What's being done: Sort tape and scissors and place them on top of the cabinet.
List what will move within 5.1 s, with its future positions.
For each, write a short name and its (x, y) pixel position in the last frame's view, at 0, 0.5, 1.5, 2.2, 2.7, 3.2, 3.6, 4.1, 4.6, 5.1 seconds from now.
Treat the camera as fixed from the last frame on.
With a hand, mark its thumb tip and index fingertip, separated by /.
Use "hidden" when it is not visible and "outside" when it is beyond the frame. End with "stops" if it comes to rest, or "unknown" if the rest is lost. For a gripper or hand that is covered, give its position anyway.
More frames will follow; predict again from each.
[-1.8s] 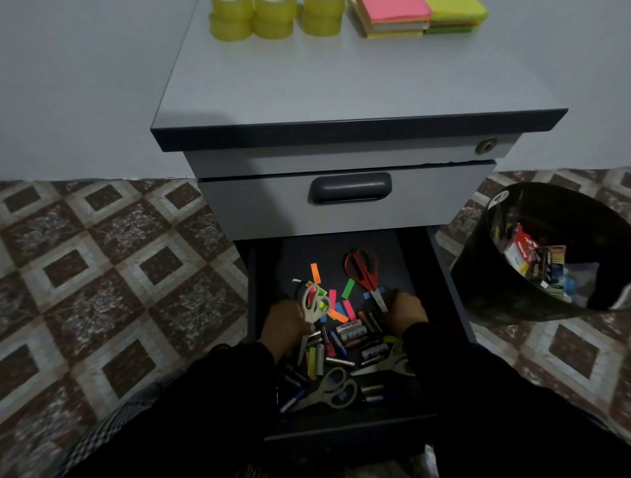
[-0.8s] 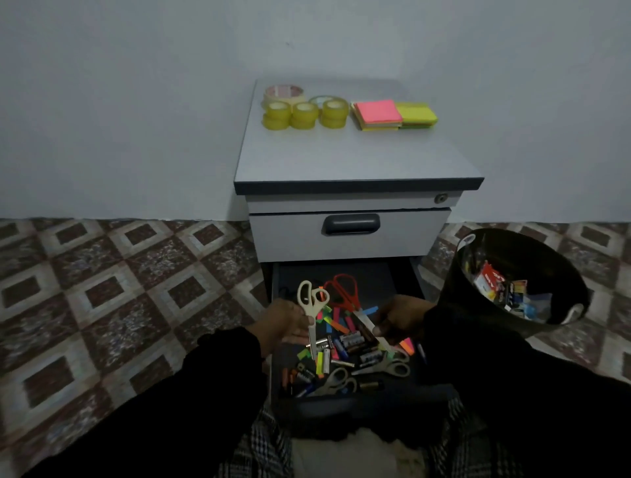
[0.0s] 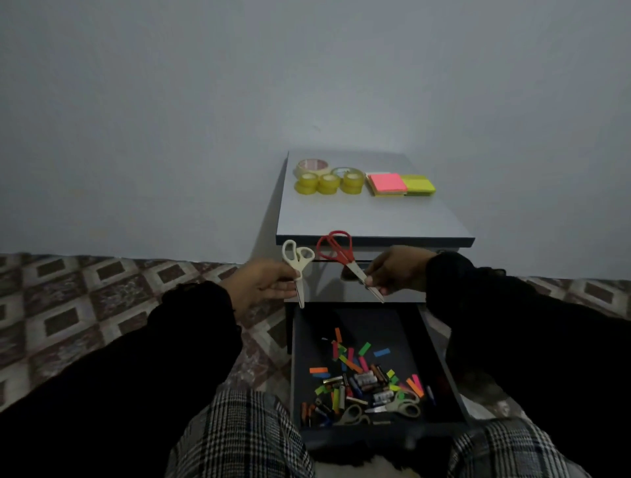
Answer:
small white scissors: (298, 265) (289, 222) (298, 207) stops
red-handled scissors: (346, 257) (330, 213) (328, 208) stops
cream-handled scissors: (350, 417) (350, 417) (350, 417) (350, 417) (350, 417) (350, 417) (350, 417) (350, 417) (353, 415) (358, 376)
cream-handled scissors: (398, 405) (398, 405) (398, 405) (398, 405) (398, 405) (398, 405) (398, 405) (398, 405) (402, 414) (414, 383)
left hand: (299, 276)/(301, 273) (288, 231)/(290, 229) (299, 215)/(297, 212) (302, 211)/(300, 209) (359, 292)/(356, 286) (346, 377)/(346, 369) (341, 402)/(341, 397) (350, 409)/(346, 400) (348, 400)/(350, 402) (354, 371)/(348, 366)
right hand: (368, 279)/(362, 281) (338, 228)/(337, 227) (344, 219)/(341, 221) (366, 230)/(364, 227) (393, 285)/(390, 283) (411, 370)/(407, 366) (408, 391)/(403, 383) (406, 394)/(397, 385) (407, 388)/(400, 387) (419, 367)/(420, 364)

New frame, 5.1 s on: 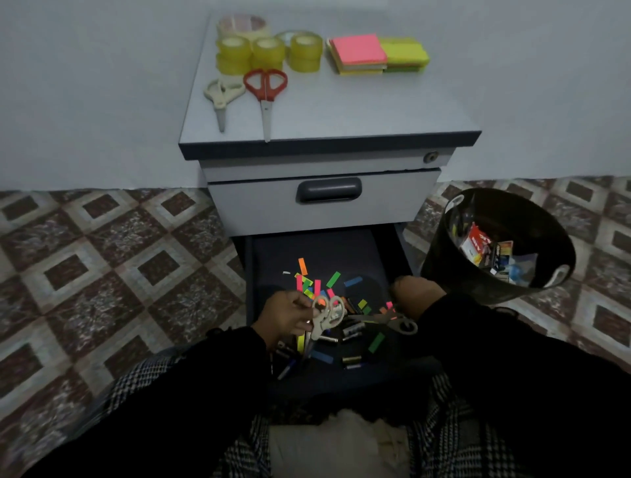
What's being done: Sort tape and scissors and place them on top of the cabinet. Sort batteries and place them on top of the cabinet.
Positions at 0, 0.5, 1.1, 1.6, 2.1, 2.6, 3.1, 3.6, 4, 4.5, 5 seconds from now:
cream-handled scissors: (322, 320) (287, 258) (224, 163) (218, 108) (241, 91) (248, 92) (246, 97) stops
cream-handled scissors: (388, 319) (378, 267) (298, 152) (280, 98) (285, 104) stops
left hand: (318, 314)/(310, 309) (281, 243)/(273, 246) (215, 144)/(209, 153) (207, 89)/(200, 99) (233, 73)/(226, 82) (233, 81)/(229, 80) (306, 126)/(301, 116) (315, 290)/(312, 274) (300, 311)/(302, 297) (295, 315)/(300, 300) (299, 316)/(302, 301)
right hand: (394, 299)/(395, 295) (394, 245)/(390, 237) (330, 158)/(329, 156) (301, 106)/(304, 107) (297, 102)/(310, 106) (312, 99)/(316, 100) (347, 132)/(347, 128) (384, 271)/(381, 261) (380, 302)/(372, 297) (359, 314)/(341, 297) (350, 308)/(336, 294)

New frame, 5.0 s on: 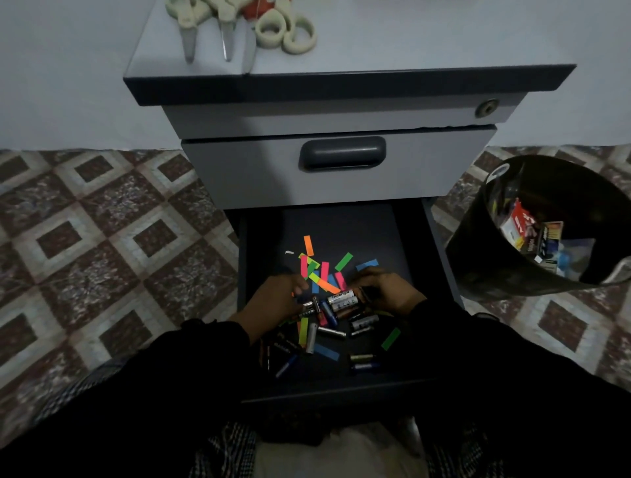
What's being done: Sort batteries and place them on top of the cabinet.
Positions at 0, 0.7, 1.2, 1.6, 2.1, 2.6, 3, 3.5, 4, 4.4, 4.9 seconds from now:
bunch of white batteries: (342, 301) (346, 300) (346, 300) (335, 286) (330, 300) (329, 302) (325, 285) (316, 144) outside outside outside
bunch of black and copper batteries: (362, 294) (374, 290) (375, 288) (375, 289) (376, 289) (378, 291) (389, 266) (423, 124) outside outside outside
left hand: (302, 305)/(306, 287) (352, 304)/(350, 283) (351, 299)/(359, 291) (342, 294)/(350, 290) (334, 303)/(343, 281) (338, 306)/(343, 284) (332, 296)/(340, 269) (327, 159)/(344, 112) (282, 0)/outside outside outside
right hand: (362, 297)/(346, 280) (379, 303)/(366, 283) (380, 298)/(367, 280) (373, 298)/(366, 280) (367, 296)/(364, 278) (374, 299)/(367, 284) (392, 280)/(376, 259) (414, 154)/(391, 114) (370, 7)/outside outside outside

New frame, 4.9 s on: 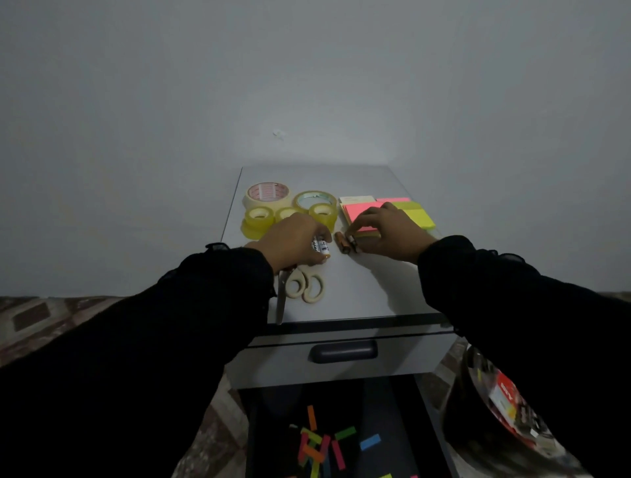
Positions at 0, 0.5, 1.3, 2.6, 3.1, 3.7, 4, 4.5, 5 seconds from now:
left hand: (325, 256)/(328, 238) (331, 256)/(332, 235) outside/(332, 469) outside outside outside outside outside outside
right hand: (357, 246)/(348, 233) (375, 260)/(365, 245) outside/(380, 473) outside/(362, 467) outside/(372, 468) outside/(376, 472) outside/(373, 467) outside/(375, 469) outside

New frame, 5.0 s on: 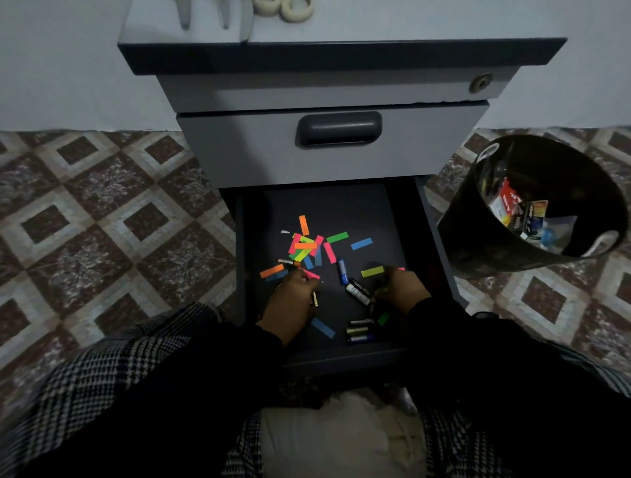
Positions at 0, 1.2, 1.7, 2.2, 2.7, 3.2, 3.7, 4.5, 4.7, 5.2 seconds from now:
bunch of silver and gold batteries: (312, 298) (310, 300) (311, 300) (312, 300) (315, 295) (306, 229) (294, 95) outside outside outside
bunch of black and white batteries: (360, 293) (351, 297) (344, 308) (348, 303) (356, 296) (390, 224) (388, 44) outside outside outside
left hand: (316, 302)/(322, 281) (314, 302)/(321, 280) (314, 301)/(321, 283) (316, 299)/(325, 277) (322, 295)/(325, 279) (310, 250)/(318, 217) (304, 113)/(316, 64) (252, 0)/outside outside outside
right hand: (378, 290)/(383, 277) (352, 288)/(346, 265) (342, 308)/(327, 289) (344, 302)/(330, 279) (354, 303)/(337, 276) (397, 241)/(371, 210) (398, 62)/(367, 25) outside outside outside

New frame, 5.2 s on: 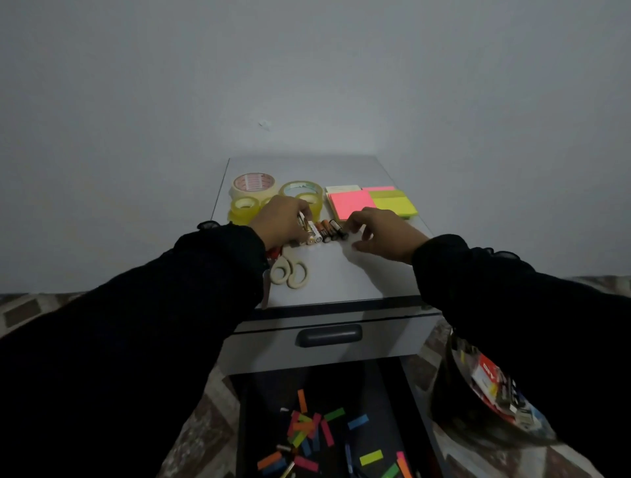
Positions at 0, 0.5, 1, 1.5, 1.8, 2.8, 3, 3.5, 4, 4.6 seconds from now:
left hand: (303, 237)/(308, 222) (321, 266)/(317, 248) (312, 461)/(312, 427) outside outside outside outside outside/(300, 474) outside/(289, 463) outside
right hand: (356, 246)/(348, 233) (363, 277)/(356, 262) (391, 441)/(379, 414) outside outside/(402, 460) outside/(385, 452) outside/(369, 462) outside/(367, 469) outside/(378, 464) outside

